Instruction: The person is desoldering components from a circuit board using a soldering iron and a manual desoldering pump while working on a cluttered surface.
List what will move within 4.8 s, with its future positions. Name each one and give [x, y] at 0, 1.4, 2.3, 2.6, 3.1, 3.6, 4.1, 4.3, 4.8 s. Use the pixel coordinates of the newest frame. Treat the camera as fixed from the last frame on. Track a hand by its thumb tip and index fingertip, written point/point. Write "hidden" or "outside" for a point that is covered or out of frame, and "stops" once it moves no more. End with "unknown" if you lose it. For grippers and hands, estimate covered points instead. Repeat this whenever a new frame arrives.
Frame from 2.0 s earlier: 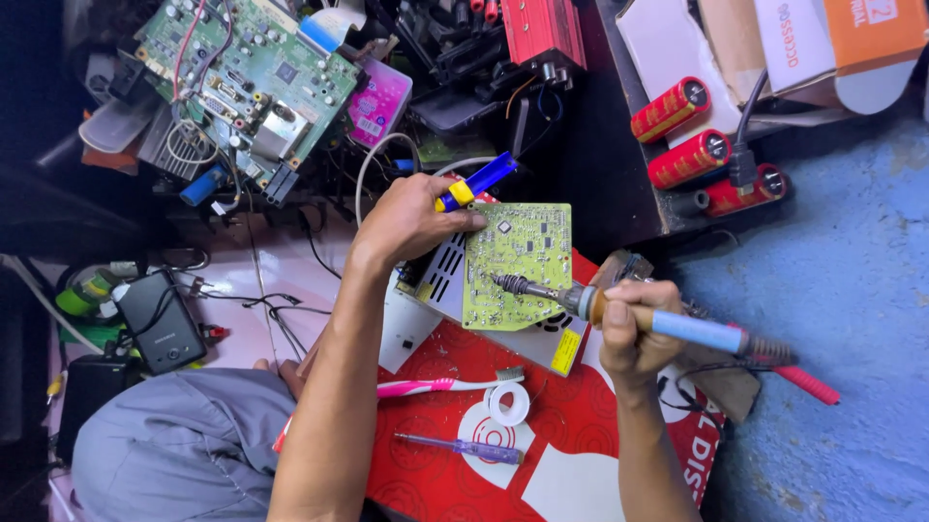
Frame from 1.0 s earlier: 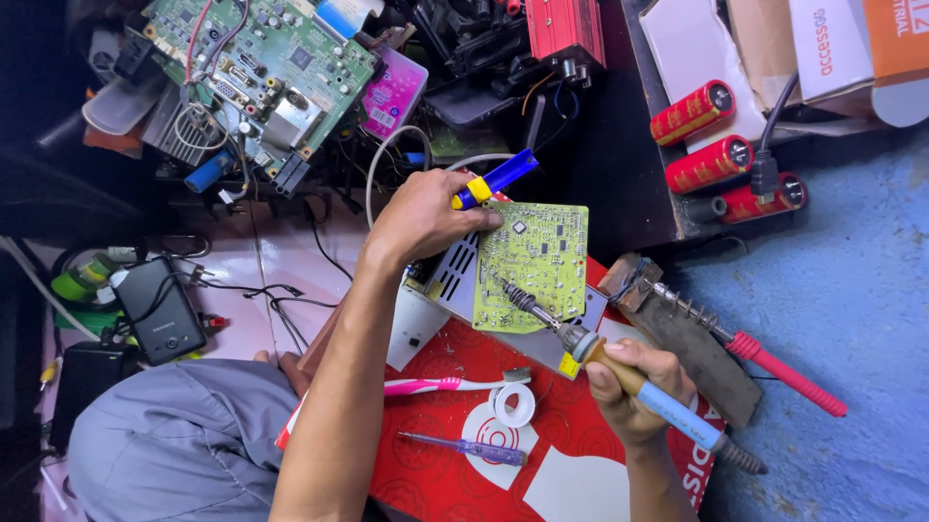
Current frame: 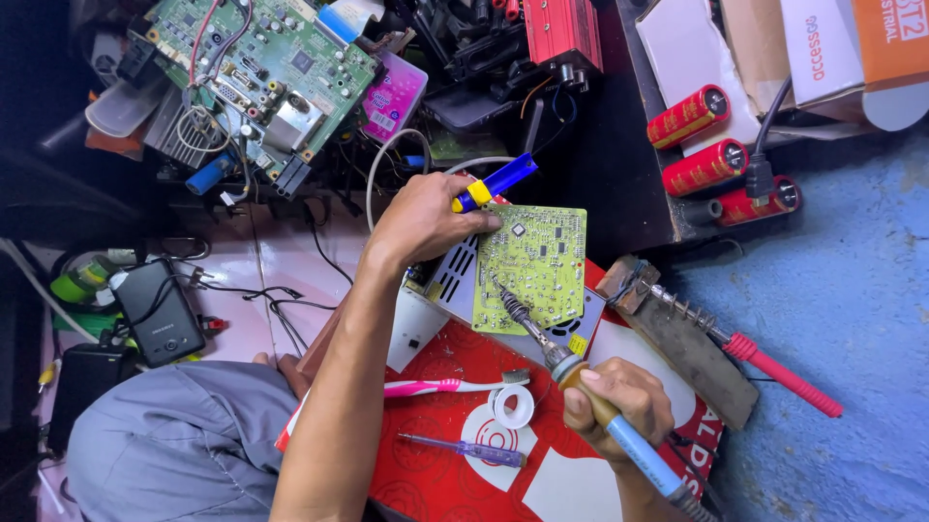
soldering iron with blue and tan handle: [584, 389] [552, 403] [558, 405] [562, 408] [568, 395] [571, 395] [591, 387] [590, 387] [581, 393]
left hand: [499, 223]/[479, 220] [500, 223]/[492, 214] [501, 224]/[495, 214] [501, 222]/[495, 214] [501, 222]/[500, 213] [500, 223]/[499, 212] [499, 224]/[488, 217] [500, 225]/[497, 214] [502, 225]/[502, 212]
right hand: [572, 390]/[587, 383] [530, 400]/[550, 398] [540, 406]/[553, 404] [546, 409]/[562, 404] [548, 402]/[572, 397] [552, 401]/[572, 397] [571, 388]/[587, 383] [568, 389]/[586, 382] [563, 394]/[576, 386]

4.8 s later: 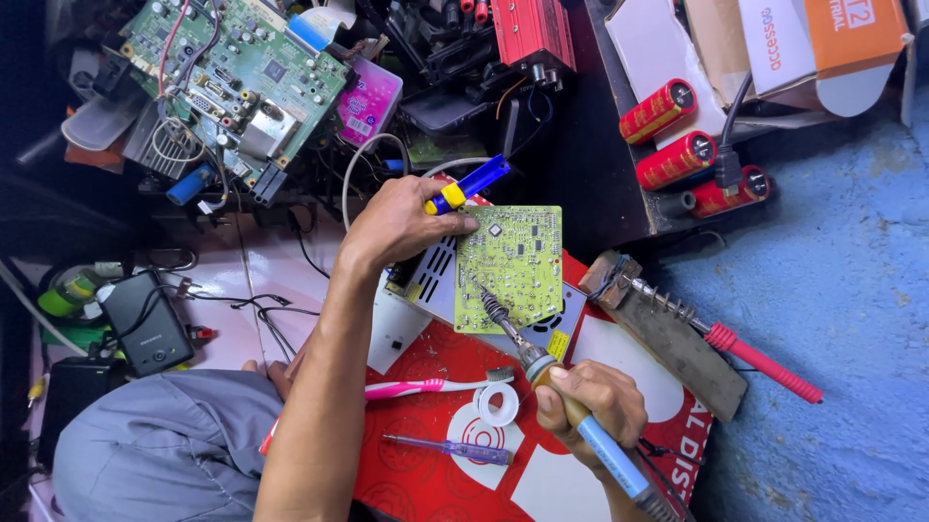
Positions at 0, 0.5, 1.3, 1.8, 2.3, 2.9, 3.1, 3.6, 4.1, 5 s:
soldering iron with blue and tan handle: [559, 387] [572, 376] [572, 371] [580, 371] stops
right hand: [541, 389]/[554, 381] [543, 380]/[566, 362] [558, 370]/[572, 358] stops

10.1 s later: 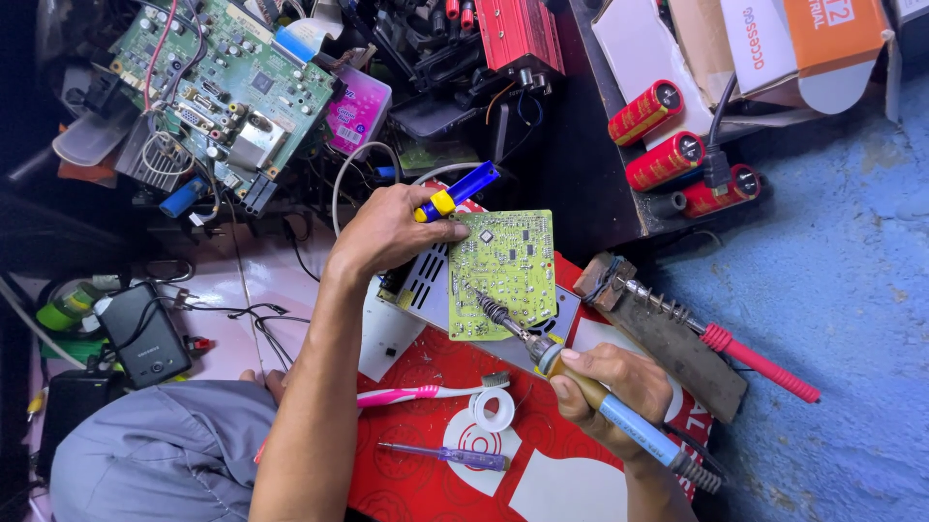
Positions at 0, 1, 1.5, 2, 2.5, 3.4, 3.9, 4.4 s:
soldering iron with blue and tan handle: [572, 377] [578, 372] [595, 327] [606, 307] [608, 271] [607, 275] [606, 274] [607, 283]
blue and yellow desoldering pump: [444, 200] [443, 201] [445, 202] [445, 203] [448, 202] [446, 203] [448, 201] [429, 238]
left hand: [469, 232]/[465, 223] [469, 232]/[462, 227] [470, 233]/[459, 228] [474, 232]/[455, 227] [474, 233]/[456, 227] [478, 232]/[459, 226] [471, 231]/[453, 227] [460, 263]/[431, 242]
right hand: [558, 378]/[569, 361] [561, 373]/[573, 357] [588, 346]/[590, 314] [597, 289]/[603, 281] [600, 241]/[598, 257] [606, 249]/[599, 266] [603, 249]/[599, 267] [590, 266]/[592, 273]

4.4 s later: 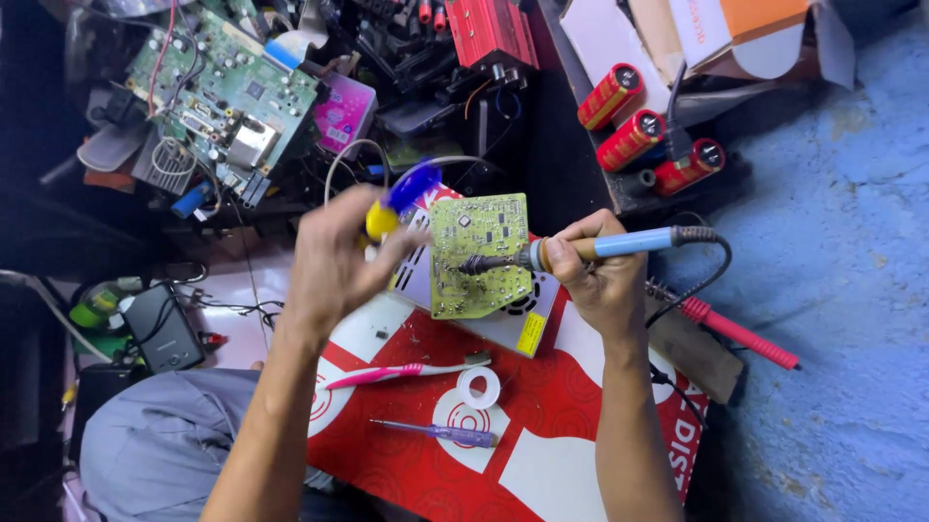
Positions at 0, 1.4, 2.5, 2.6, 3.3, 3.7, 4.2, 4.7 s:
blue and yellow desoldering pump: [392, 210] [414, 338] stops
left hand: [425, 235]/[402, 219] [494, 406]/[500, 382] [393, 257]/[398, 273] [407, 270]/[404, 281] [399, 247]/[407, 260] [392, 330]/[407, 326] [413, 244]/[412, 238] [426, 274]/[414, 255]

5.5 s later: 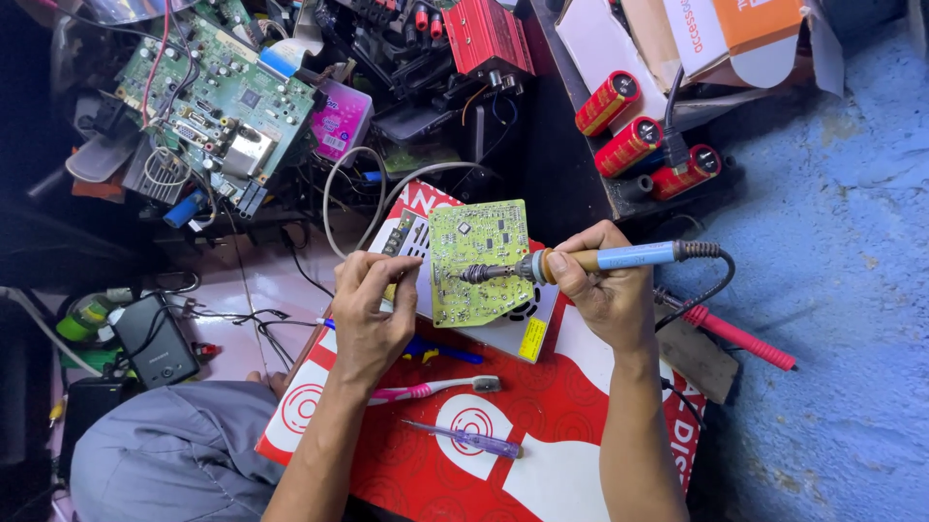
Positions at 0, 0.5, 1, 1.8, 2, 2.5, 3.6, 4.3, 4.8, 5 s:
left hand: [412, 266]/[420, 261] [422, 277]/[410, 284] [422, 285]/[412, 292] stops
right hand: [554, 253]/[559, 254] [551, 251]/[556, 252] [553, 252]/[557, 253] [552, 251]/[555, 253] [553, 251]/[556, 252] [554, 246]/[555, 250] [563, 232]/[562, 247] stops

